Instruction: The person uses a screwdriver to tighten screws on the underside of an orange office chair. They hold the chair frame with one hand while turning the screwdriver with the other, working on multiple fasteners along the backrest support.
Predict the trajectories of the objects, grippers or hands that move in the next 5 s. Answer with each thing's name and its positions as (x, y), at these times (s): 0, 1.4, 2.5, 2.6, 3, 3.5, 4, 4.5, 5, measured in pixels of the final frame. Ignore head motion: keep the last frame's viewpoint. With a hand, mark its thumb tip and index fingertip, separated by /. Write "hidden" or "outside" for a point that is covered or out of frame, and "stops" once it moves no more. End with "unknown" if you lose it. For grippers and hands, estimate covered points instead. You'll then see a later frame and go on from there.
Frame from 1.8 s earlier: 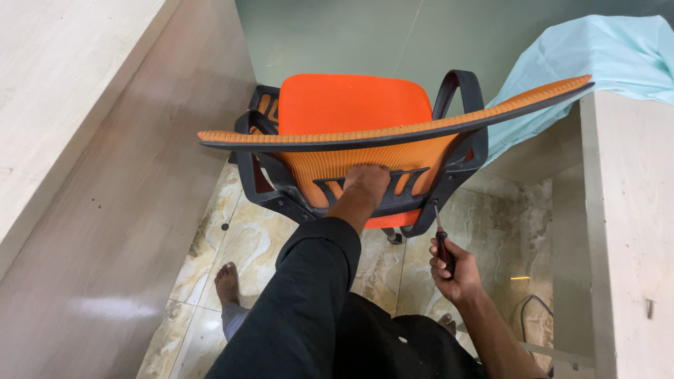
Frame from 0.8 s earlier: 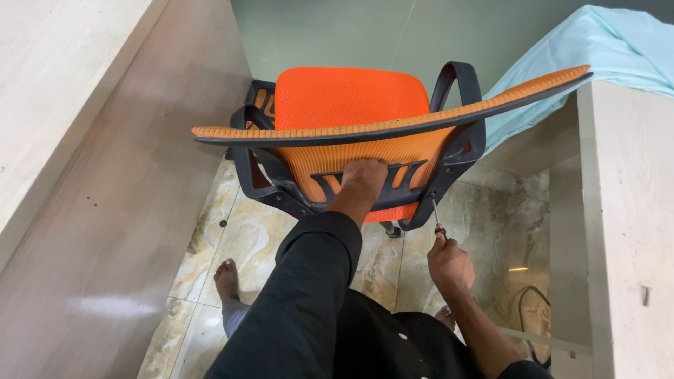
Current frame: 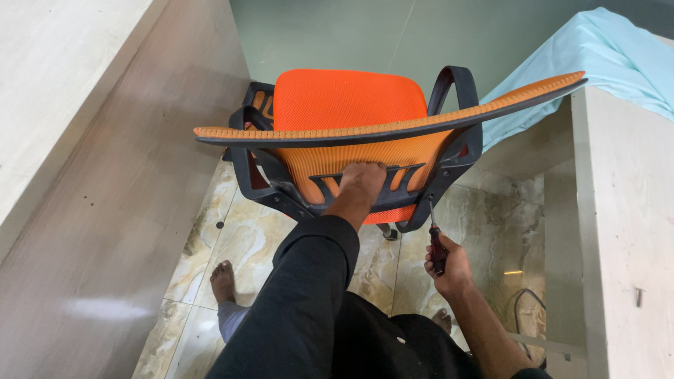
orange office chair: (352, 149) (355, 151) (352, 150) (351, 149) (353, 151) (352, 145) (352, 144) (362, 141) (362, 141)
dark-handled screwdriver: (436, 239) (435, 238) (429, 241) (431, 243) (436, 239) (408, 252) (410, 253) (409, 250) (410, 246)
left hand: (370, 188)/(375, 168) (369, 189)/(374, 173) (368, 186)/(374, 170) (369, 184)/(373, 171) (366, 183)/(371, 171) (349, 175)/(355, 170) (347, 186)/(357, 159) (414, 274)/(402, 269) (423, 268)/(407, 257)
right hand: (442, 232)/(432, 238) (426, 242)/(428, 243) (431, 243)/(424, 242) (424, 246)/(420, 245) (436, 232)/(423, 238) (403, 249)/(401, 254) (401, 247)/(400, 254) (409, 250)/(402, 251) (418, 238)/(407, 239)

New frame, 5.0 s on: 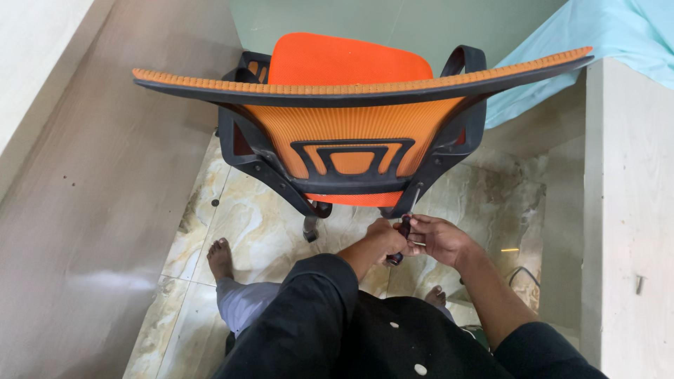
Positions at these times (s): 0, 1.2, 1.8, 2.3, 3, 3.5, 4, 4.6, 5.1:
dark-handled screwdriver: (404, 228) (397, 206) (393, 210) (390, 184) (466, 216) (461, 208) (432, 209) (422, 221) (422, 225)
black screw: hidden hidden hidden (467, 187) (629, 237) (636, 245) (637, 251) stops
left hand: (417, 251)/(401, 240) (400, 221)/(392, 223) (383, 228)/(379, 229) (402, 205)/(389, 207) (469, 242)/(454, 240) (465, 232)/(450, 231) (435, 226)/(427, 228) (415, 220)/(410, 225) (363, 169)/(373, 133)
right hand: (412, 220)/(402, 221) (424, 183)/(427, 186) (423, 190)/(426, 194) (470, 195)/(471, 191) (622, 244)/(631, 246) (632, 257)/(650, 254) (483, 211)/(474, 217) (419, 224)/(410, 226) (417, 235)/(417, 238)

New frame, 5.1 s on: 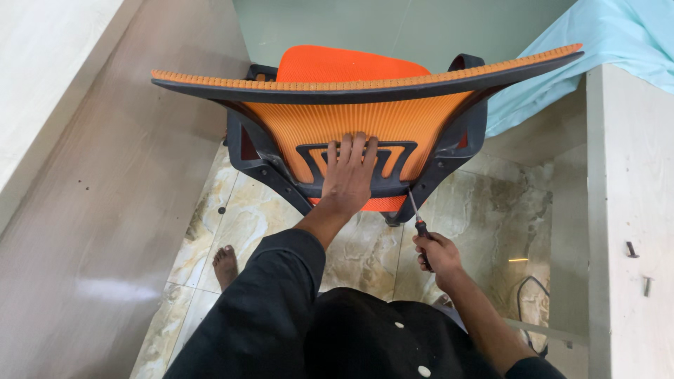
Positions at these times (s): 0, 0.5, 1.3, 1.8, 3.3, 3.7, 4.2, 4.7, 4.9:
orange office chair: (354, 125) (354, 117) (354, 117) (356, 118) (359, 121) (366, 116) (359, 118) stops
dark-handled screwdriver: (421, 228) (431, 232) (424, 229) (427, 223) (374, 222) (372, 212) (386, 224) stops
left hand: (361, 174)/(370, 139) (361, 178)/(374, 132) (364, 176)/(375, 132) (365, 180)/(377, 136) (272, 161)/(234, 139) (291, 149)/(270, 129) (300, 146)/(270, 133) stops
right hand: (415, 239)/(416, 242) (423, 238)/(422, 244) (416, 234)/(415, 240) (421, 224)/(419, 230) (369, 236)/(376, 240) (370, 225)/(374, 229) (380, 229)/(382, 233) (381, 231)/(383, 231) (379, 229)/(385, 228)

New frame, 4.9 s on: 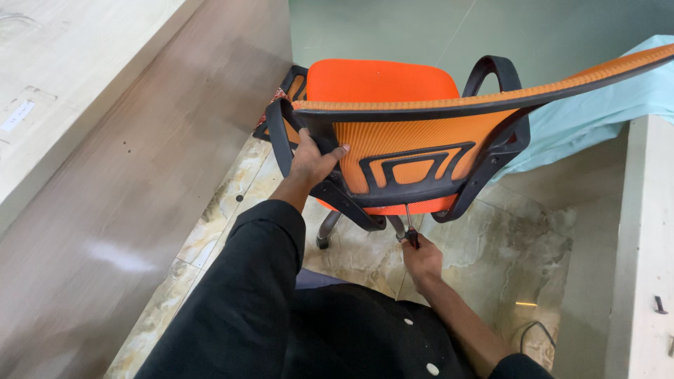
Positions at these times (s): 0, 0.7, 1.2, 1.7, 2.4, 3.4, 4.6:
dark-handled screwdriver: (412, 236) (428, 217) (390, 227) (384, 229) (381, 235) stops
left hand: (347, 148)/(314, 132) (352, 146)/(330, 134) (348, 145)/(339, 129) (333, 165)/(321, 156) (322, 203)/(330, 174) (324, 207)/(331, 176) (323, 212)/(331, 177)
right hand: (404, 240)/(409, 239) (418, 224)/(422, 232) (385, 238)/(388, 240) (380, 240)/(382, 239) (380, 237)/(375, 236) (374, 243)/(373, 249) (374, 244)/(380, 243)

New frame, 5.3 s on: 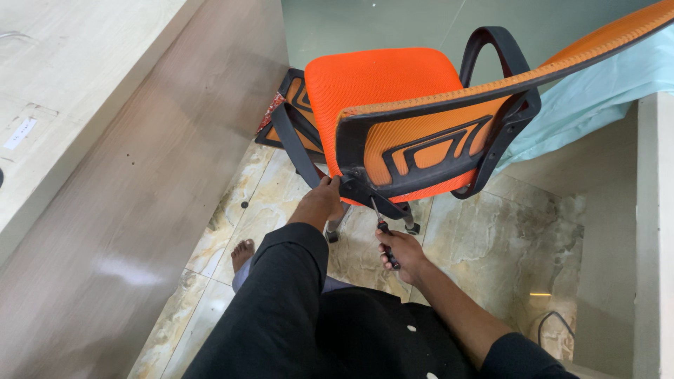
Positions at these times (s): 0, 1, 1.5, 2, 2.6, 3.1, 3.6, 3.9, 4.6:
right hand: (378, 233)/(377, 239) (369, 235)/(381, 246) (389, 227)/(377, 236) (365, 222)/(365, 234) (383, 232)/(382, 235) (385, 231)/(383, 233) (377, 234)/(382, 222) (374, 226)/(373, 229) (379, 235)/(384, 224)

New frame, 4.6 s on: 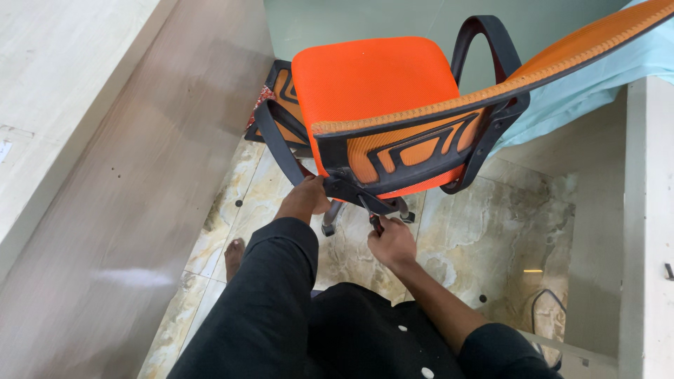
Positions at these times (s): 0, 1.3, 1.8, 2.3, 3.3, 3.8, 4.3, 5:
left hand: (321, 204)/(320, 175) (383, 208)/(382, 215) (376, 209)/(377, 215) (374, 212)/(374, 221) (378, 214)/(374, 222) (376, 213)/(377, 217) (375, 218)/(377, 225) (381, 203)/(384, 210)
right hand: (376, 234)/(381, 221) (374, 229)/(378, 224) (388, 216)/(377, 224) (384, 219)/(383, 222) (366, 235)/(365, 236) (369, 231)/(371, 229) (370, 243)/(376, 232) (390, 204)/(380, 219)

